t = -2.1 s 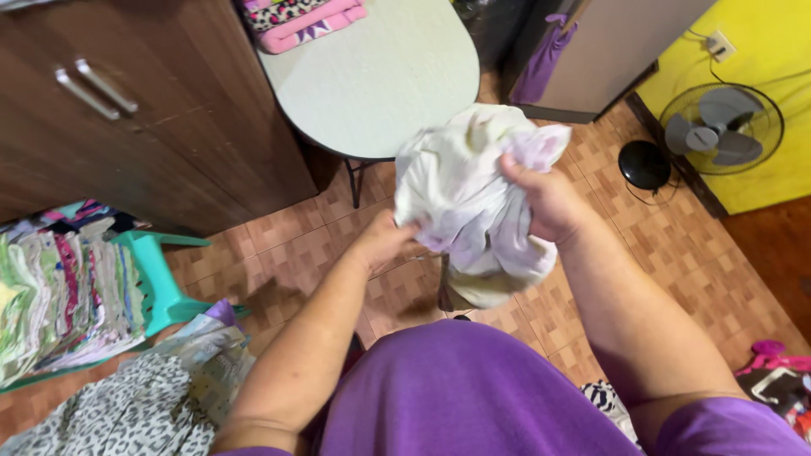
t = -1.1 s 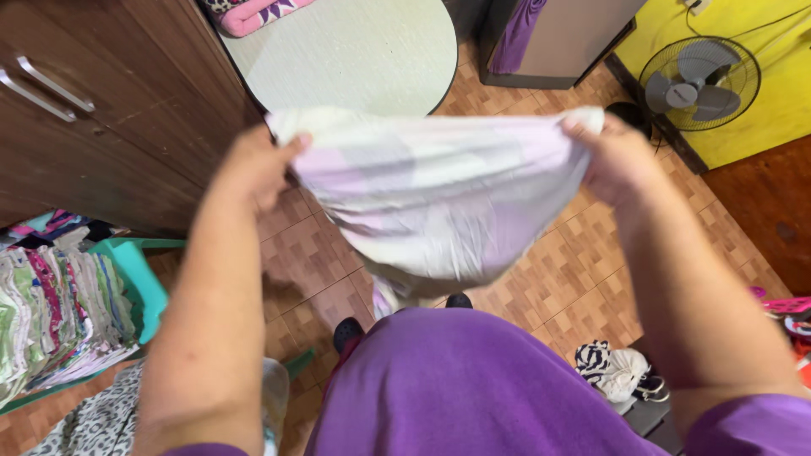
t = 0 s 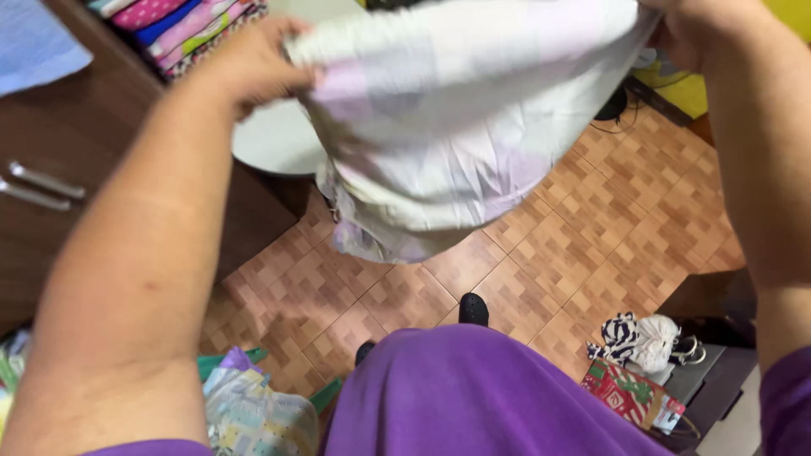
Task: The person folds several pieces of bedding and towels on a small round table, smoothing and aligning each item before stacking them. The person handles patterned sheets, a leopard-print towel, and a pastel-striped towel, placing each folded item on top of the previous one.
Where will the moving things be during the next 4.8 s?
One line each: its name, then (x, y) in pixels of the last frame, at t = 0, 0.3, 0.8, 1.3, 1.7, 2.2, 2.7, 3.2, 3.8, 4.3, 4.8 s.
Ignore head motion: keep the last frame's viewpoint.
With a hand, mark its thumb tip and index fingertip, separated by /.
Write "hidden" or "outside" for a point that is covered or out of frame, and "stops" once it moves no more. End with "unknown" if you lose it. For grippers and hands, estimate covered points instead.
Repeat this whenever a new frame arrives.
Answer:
cream and pink patchwork fitted sheet: (450, 120) (511, 141) (505, 279) (525, 209) (534, 42) (509, 99) (486, 231) (495, 76) outside (325, 104) (350, 132)
left hand: (320, 74)/(319, 39) (407, 142)/(385, 110) (402, 334)/(390, 322) (414, 152)/(418, 147) outside (398, 189)/(401, 152) (381, 202)/(381, 180) unknown
right hand: outside (659, 117)/(662, 120) (611, 298)/(598, 294) (647, 173)/(647, 178) outside/(708, 0) (608, 183)/(596, 166) (601, 189)/(590, 183) outside outside (451, 181)/(438, 174) (478, 176)/(474, 167)

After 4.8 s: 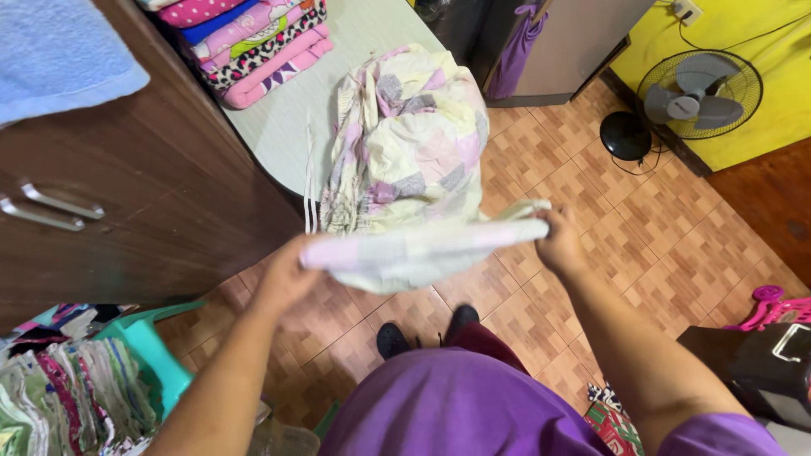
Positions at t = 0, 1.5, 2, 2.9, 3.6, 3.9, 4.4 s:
cream and pink patchwork fitted sheet: (412, 171) (431, 140) (430, 85) (401, 133) (403, 137) (401, 131) (411, 119)
left hand: (320, 263)/(321, 242) (438, 197)/(440, 220) (363, 99)/(362, 99) (346, 194)/(321, 190) (309, 129)/(311, 130) (304, 121)/(302, 138) (417, 116)/(384, 92)
right hand: (532, 227)/(530, 217) (441, 91)/(413, 75) (459, 6)/(438, 17) (476, 144)/(477, 108) (473, 82)/(469, 84) (452, 63)/(455, 69) (415, 116)/(407, 82)

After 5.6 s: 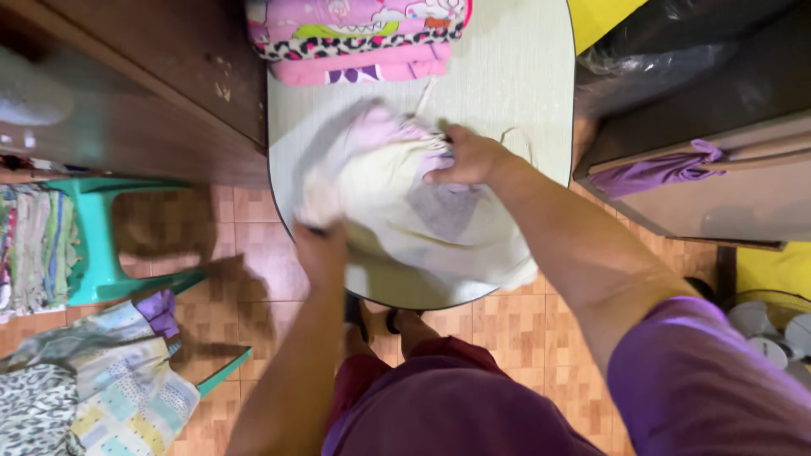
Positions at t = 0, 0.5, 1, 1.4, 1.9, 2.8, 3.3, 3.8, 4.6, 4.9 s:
cream and pink patchwork fitted sheet: (412, 203) (400, 222) (390, 223) (394, 185) (386, 180) (394, 190) (403, 217) (396, 210) outside outside
left hand: (337, 215)/(297, 209) (392, 313)/(424, 302) (382, 305)/(394, 277) (344, 178)/(339, 186) (331, 174)/(330, 181) (415, 197)/(361, 141) (404, 168)/(393, 159) (407, 153)/(411, 149) outside outside
right hand: (428, 181)/(444, 125) (517, 247)/(495, 217) (448, 305)/(429, 278) (453, 176)/(448, 183) (428, 161)/(439, 159) (493, 167)/(485, 167) (437, 175)/(446, 168) (449, 188)/(466, 152) outside outside

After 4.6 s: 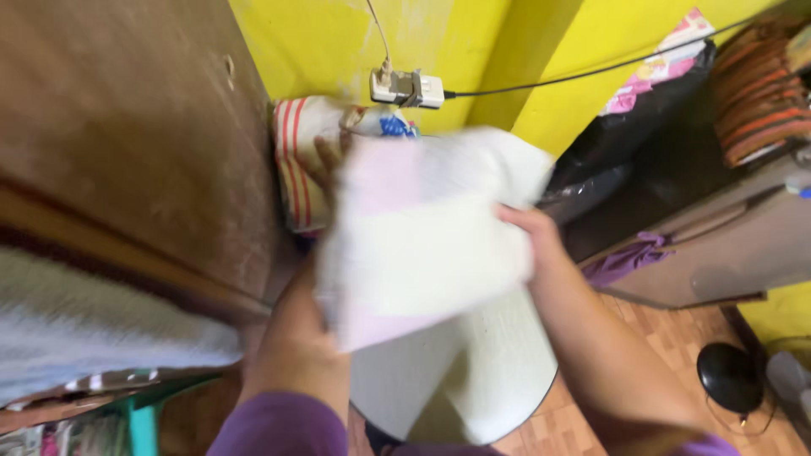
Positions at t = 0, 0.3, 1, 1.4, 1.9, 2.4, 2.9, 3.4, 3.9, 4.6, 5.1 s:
cream and pink patchwork fitted sheet: (431, 234) (324, 159) (339, 148) (338, 151) (344, 152) (356, 135) stops
left hand: (391, 172)/(368, 139) (376, 173)/(360, 155) (361, 153)/(328, 118) (363, 156)/(326, 121) (351, 141)/(320, 119) (346, 145)/(317, 109) (383, 429)/(356, 371) outside outside outside outside
right hand: (499, 211)/(478, 199) (367, 141)/(368, 127) (376, 132)/(420, 101) (333, 134)/(342, 114) (357, 134)/(367, 116) (395, 174)/(404, 141) (399, 426)/(411, 373) outside outside outside outside

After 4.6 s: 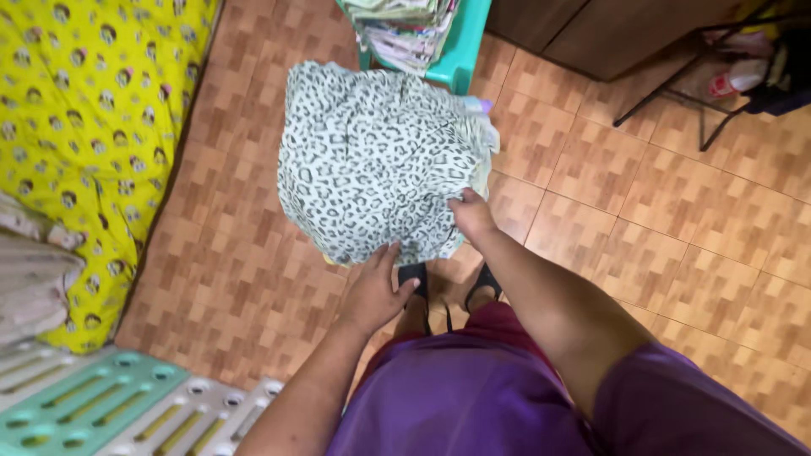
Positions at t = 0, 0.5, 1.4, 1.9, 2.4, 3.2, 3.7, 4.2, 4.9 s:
gray leopard-print sheet: (374, 165) (360, 182) (397, 89) (661, 129) outside outside outside outside outside
left hand: (415, 281)/(395, 241) (369, 223)/(357, 194) (307, 146)/(281, 105) (516, 22)/outside outside outside outside outside outside
right hand: (449, 203)/(449, 192) (401, 197)/(385, 157) (441, 31)/outside outside outside outside outside outside outside

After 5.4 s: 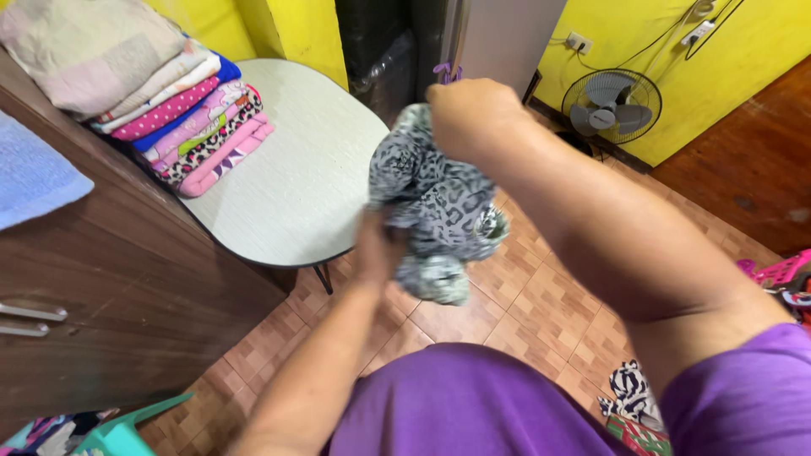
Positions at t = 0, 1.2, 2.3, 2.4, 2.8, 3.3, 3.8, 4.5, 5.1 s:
gray leopard-print sheet: (433, 203) (397, 237) (390, 259) (320, 258) (398, 266) (400, 287) (430, 237) (421, 295) (424, 301)
left hand: (397, 225)/(394, 204) (391, 182)/(379, 142) (239, 209)/(278, 210) (233, 228)/(279, 217) (286, 263)/(296, 244) (307, 290)/(308, 274) (298, 257)/(320, 252) (317, 305)/(344, 297) (309, 328)/(329, 314)
right hand: (451, 122)/(444, 107) (427, 201)/(409, 188) (456, 181)/(417, 195) (460, 175)/(419, 189) (465, 218)/(434, 233) (472, 251)/(460, 256) (512, 203)/(474, 212) (521, 266)/(508, 249) (512, 277)/(497, 271)

